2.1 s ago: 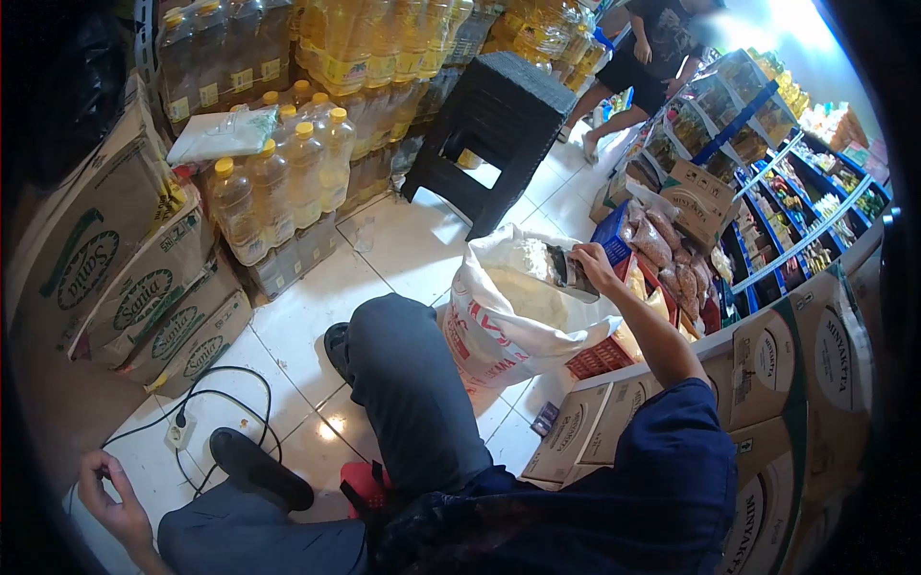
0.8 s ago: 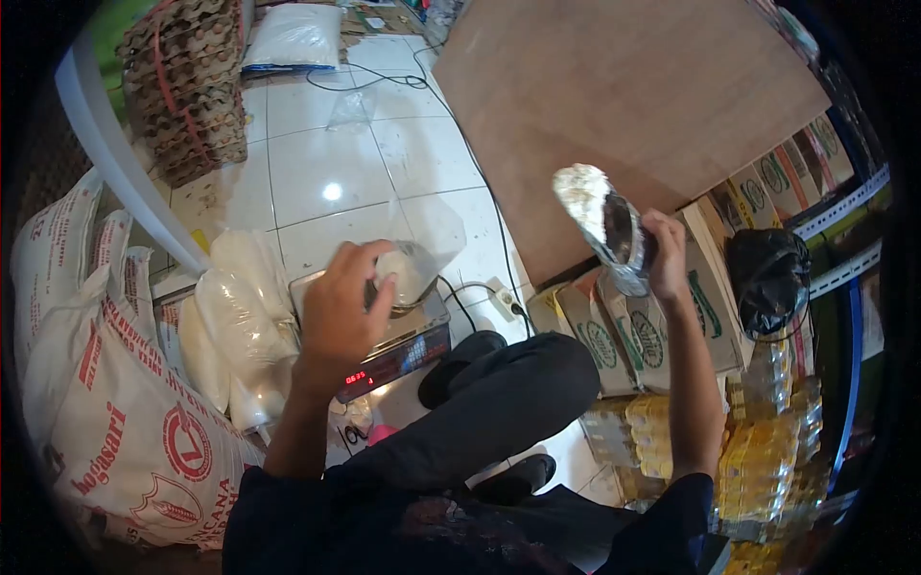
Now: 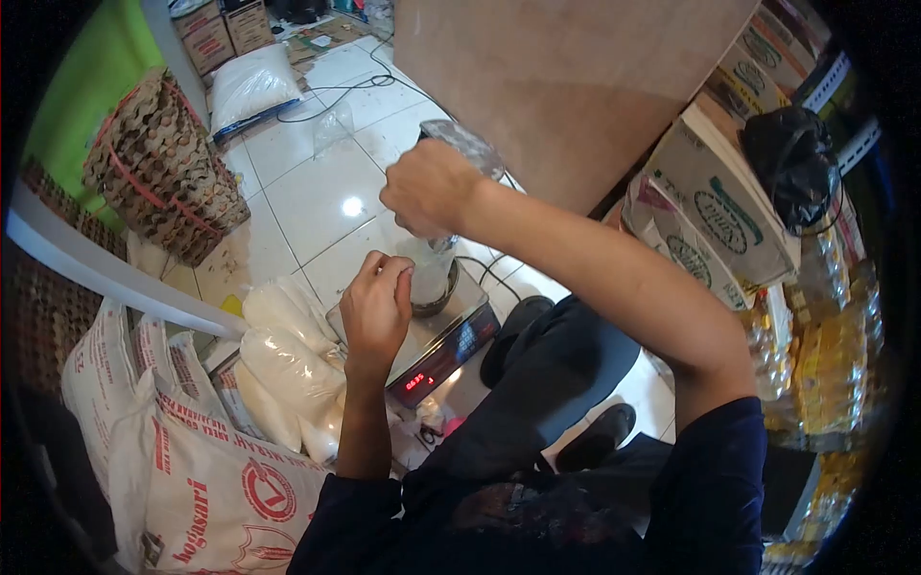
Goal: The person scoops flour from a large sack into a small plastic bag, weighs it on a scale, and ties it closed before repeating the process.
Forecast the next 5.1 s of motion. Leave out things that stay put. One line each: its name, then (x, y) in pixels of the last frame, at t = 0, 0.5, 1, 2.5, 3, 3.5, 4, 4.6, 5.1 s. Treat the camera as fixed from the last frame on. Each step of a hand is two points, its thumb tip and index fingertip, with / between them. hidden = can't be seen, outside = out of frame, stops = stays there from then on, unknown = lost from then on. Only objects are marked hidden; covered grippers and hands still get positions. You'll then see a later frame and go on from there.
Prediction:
metal flour scoop: (452, 155) (633, 148) (821, 441) (669, 539) (687, 544) (682, 556) (691, 564) (719, 545) (724, 535)
left hand: (407, 273)/(408, 268) (417, 274)/(419, 259) (427, 199)/(445, 189) (706, 292)/(717, 294) (707, 292)/(716, 291) (703, 292)/(713, 294) (708, 298)/(716, 302) (713, 310)/(718, 312) (714, 318)/(720, 319)
right hand: (408, 213)/(420, 201) (675, 124)/(667, 119) (824, 448)/(823, 443) (677, 527)/(678, 529) (698, 540)/(688, 550) (693, 558)/(683, 571) (701, 567)/(691, 574) (732, 551)/(721, 556) (736, 540)/(726, 548)

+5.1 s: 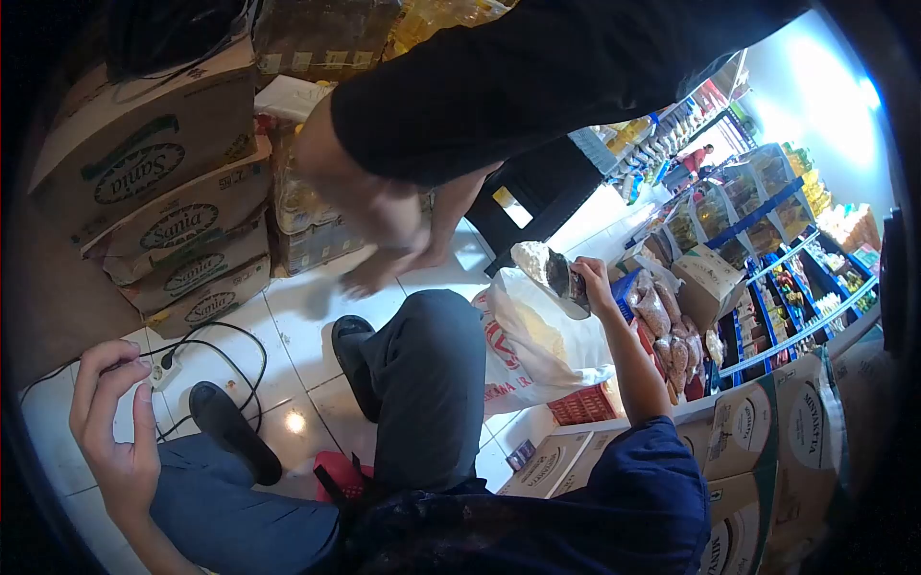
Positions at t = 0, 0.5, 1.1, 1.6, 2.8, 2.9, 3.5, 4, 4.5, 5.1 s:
metal flour scoop: (555, 277) (564, 290) (543, 249) (409, 147) hidden hidden hidden (169, 185) (313, 233) (325, 238)
right hand: (573, 264)/(576, 279) (574, 271)/(573, 285) (567, 234)/(567, 248) (439, 112)/(448, 131) unknown

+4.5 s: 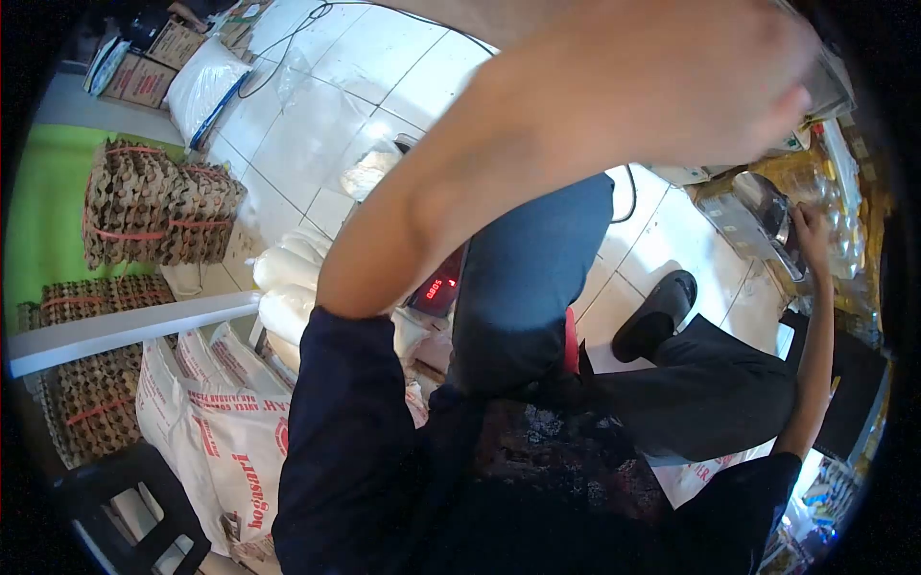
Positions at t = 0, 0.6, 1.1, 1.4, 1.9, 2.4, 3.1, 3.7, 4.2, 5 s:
metal flour scoop: (770, 223) (773, 237) (834, 445) (741, 490) (730, 457) (738, 460) (747, 494) (760, 488) (805, 463) outside
left hand: (772, 77)/(759, 52) (748, 134)/(751, 126) (739, 147)/(745, 145) (745, 165)/(752, 162) (741, 166)/(748, 165) (743, 174)/(748, 172) (742, 175)/(745, 171) (761, 183)/(765, 181) (770, 81)/(780, 71) (233, 276)/(226, 264)
right hand: (794, 205)/(800, 224) (783, 225)/(788, 237) (840, 463)/(834, 469) (743, 487)/(743, 492) (736, 441)/(739, 442) (746, 446)/(743, 449) (756, 501)/(748, 505) (767, 502)/(757, 506) (817, 475)/(808, 478) outside

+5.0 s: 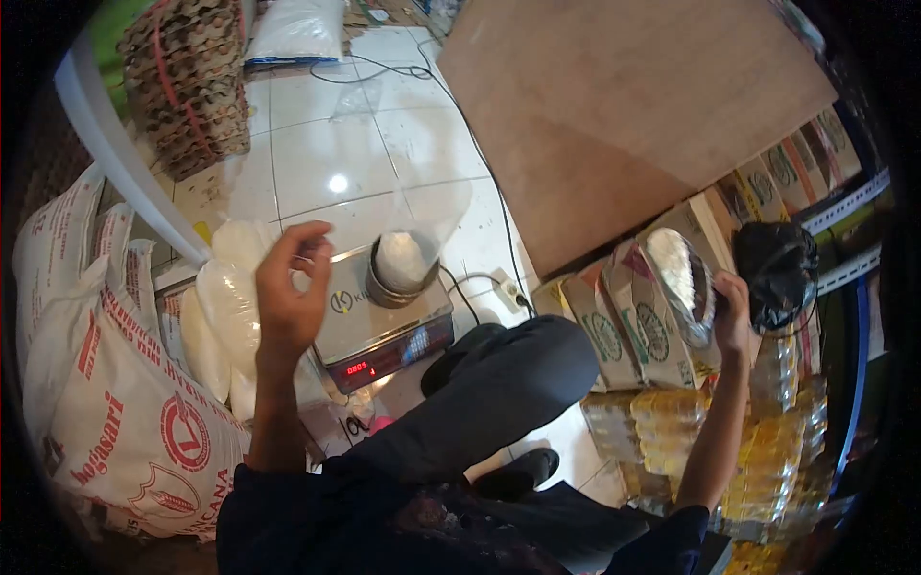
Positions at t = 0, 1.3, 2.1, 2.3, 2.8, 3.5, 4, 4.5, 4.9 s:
metal flour scoop: (684, 285) (630, 208) (648, 430) (648, 448) (649, 458) outside outside outside outside
left hand: (325, 249)/(327, 233) (417, 241)/(421, 224) (702, 400)/(714, 402) (675, 398)/(684, 395) (682, 391)/(680, 386) (659, 388)/(662, 385) stops
right hand: (723, 284)/(717, 275) (663, 180)/(659, 194) (670, 430)/(663, 447) (664, 443)/(658, 456) (662, 455)/(655, 469) outside outside outside outside

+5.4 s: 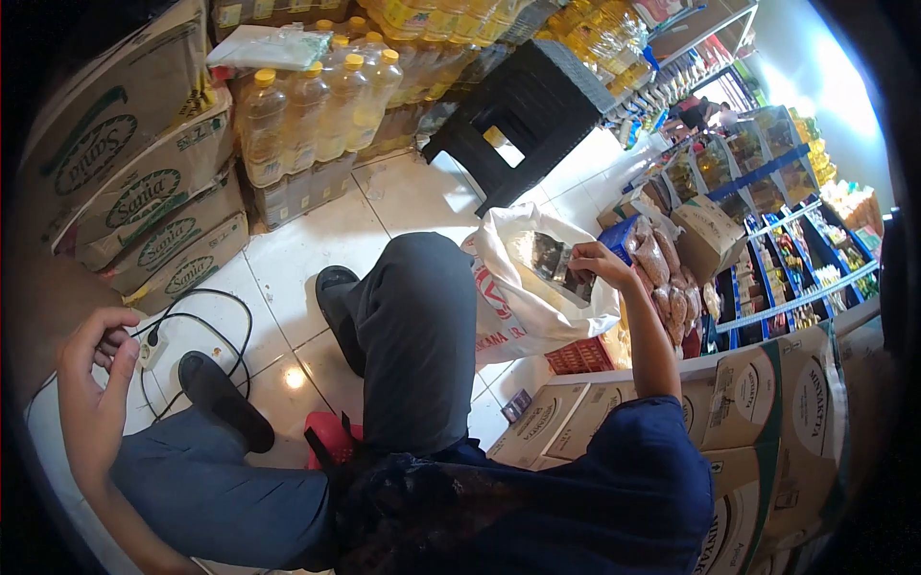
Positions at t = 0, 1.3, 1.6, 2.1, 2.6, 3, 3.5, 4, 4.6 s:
metal flour scoop: (553, 262) hidden hidden hidden (189, 2) (568, 135) (575, 272) (545, 288) (540, 293)

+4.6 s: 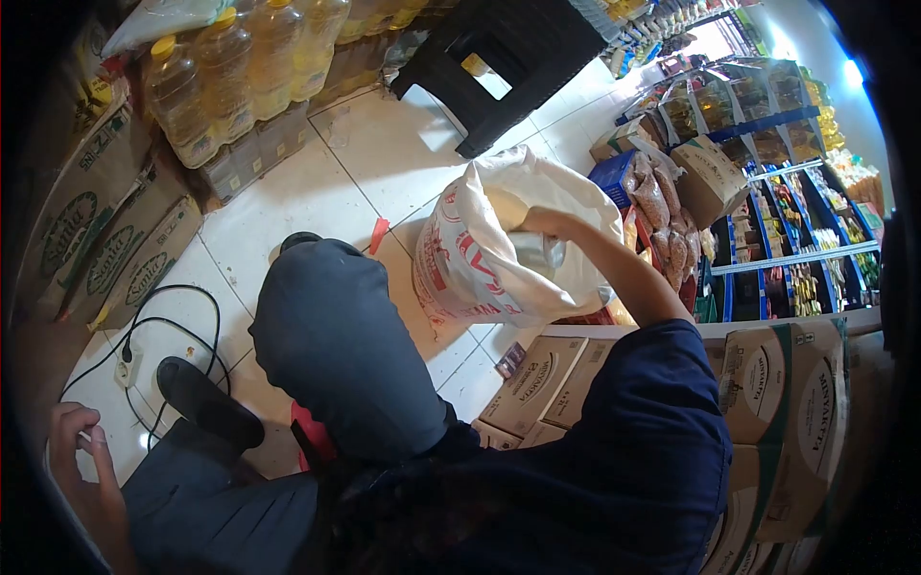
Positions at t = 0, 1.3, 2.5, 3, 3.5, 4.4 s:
metal flour scoop: (535, 250) (532, 220) (548, 234) (507, 206) (549, 223) (515, 106)
left hand: (88, 436)/(88, 424) (86, 443)/(84, 435) (85, 470)/(85, 467) (85, 460)/(85, 460) (83, 472)/(85, 474) (92, 474)/(66, 446)
right hand: (518, 240)/(520, 238) (519, 206)/(532, 205) (555, 232)/(564, 229) (495, 197)/(502, 202) (565, 226)/(571, 227) (569, 114)/(566, 103)

